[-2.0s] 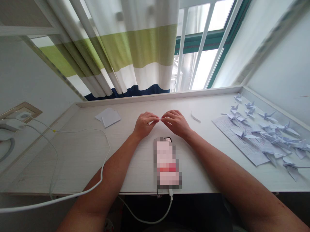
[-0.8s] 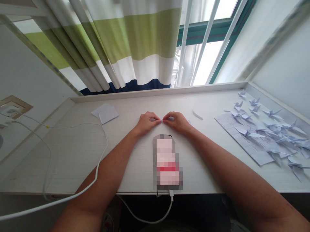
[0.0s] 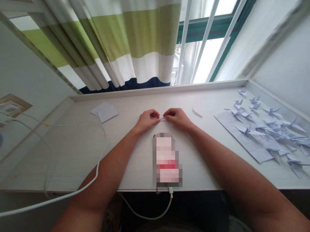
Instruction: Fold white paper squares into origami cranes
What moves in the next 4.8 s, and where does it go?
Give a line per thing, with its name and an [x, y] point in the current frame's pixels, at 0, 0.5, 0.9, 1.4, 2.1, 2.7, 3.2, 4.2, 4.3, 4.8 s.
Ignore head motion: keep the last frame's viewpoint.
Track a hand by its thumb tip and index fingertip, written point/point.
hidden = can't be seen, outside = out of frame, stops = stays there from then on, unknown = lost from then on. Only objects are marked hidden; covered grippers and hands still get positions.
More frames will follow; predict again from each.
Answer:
left hand: [160, 120]/[159, 116] [160, 119]/[159, 116] [158, 113]/[159, 113] [160, 119]/[161, 115] [159, 118]/[160, 117] [159, 121]/[161, 121] [158, 119]/[160, 121] [159, 120]/[158, 118] [159, 120]/[158, 117] [157, 117]/[159, 117]
right hand: [166, 117]/[163, 117] [164, 119]/[162, 117] [164, 119]/[162, 117] [162, 118]/[160, 116] [163, 121]/[160, 118] [162, 121]/[160, 123] [162, 119]/[160, 121] [165, 115]/[163, 115] [164, 116]/[163, 115] [162, 118]/[160, 117]

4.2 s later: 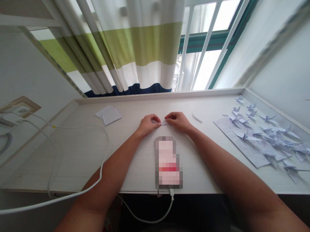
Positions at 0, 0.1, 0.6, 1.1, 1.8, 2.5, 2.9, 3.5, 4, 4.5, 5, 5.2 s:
partly folded white paper crane: [163, 122] [163, 123] [160, 123] [161, 123] [162, 114] stops
left hand: [161, 124]/[160, 122] [161, 124]/[160, 121] [159, 121]/[160, 121] [159, 123]/[161, 121] [161, 116]/[161, 115] stops
right hand: [166, 120]/[165, 120] [165, 120]/[164, 120] [163, 122]/[162, 121] [163, 122]/[162, 122] [163, 116]/[165, 117] stops

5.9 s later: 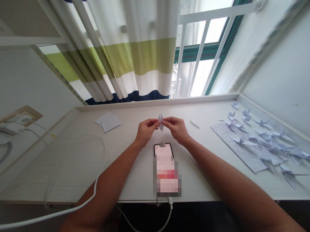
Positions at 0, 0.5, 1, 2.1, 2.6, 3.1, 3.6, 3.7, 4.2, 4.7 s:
left hand: [161, 122]/[160, 120] [161, 122]/[159, 124] [164, 126]/[162, 128] [165, 128]/[164, 129] [158, 121]/[158, 123] [158, 123]/[158, 125] [163, 124]/[161, 122] [164, 125]/[162, 123] [162, 123]/[159, 123] [163, 125]/[158, 121]
right hand: [161, 121]/[161, 121] [161, 121]/[161, 123] [162, 121]/[162, 123] [165, 119]/[164, 123] [159, 127]/[154, 125] [160, 127]/[157, 127] [164, 120]/[164, 123] [164, 119]/[164, 123] [160, 122]/[161, 121] [160, 122]/[163, 120]

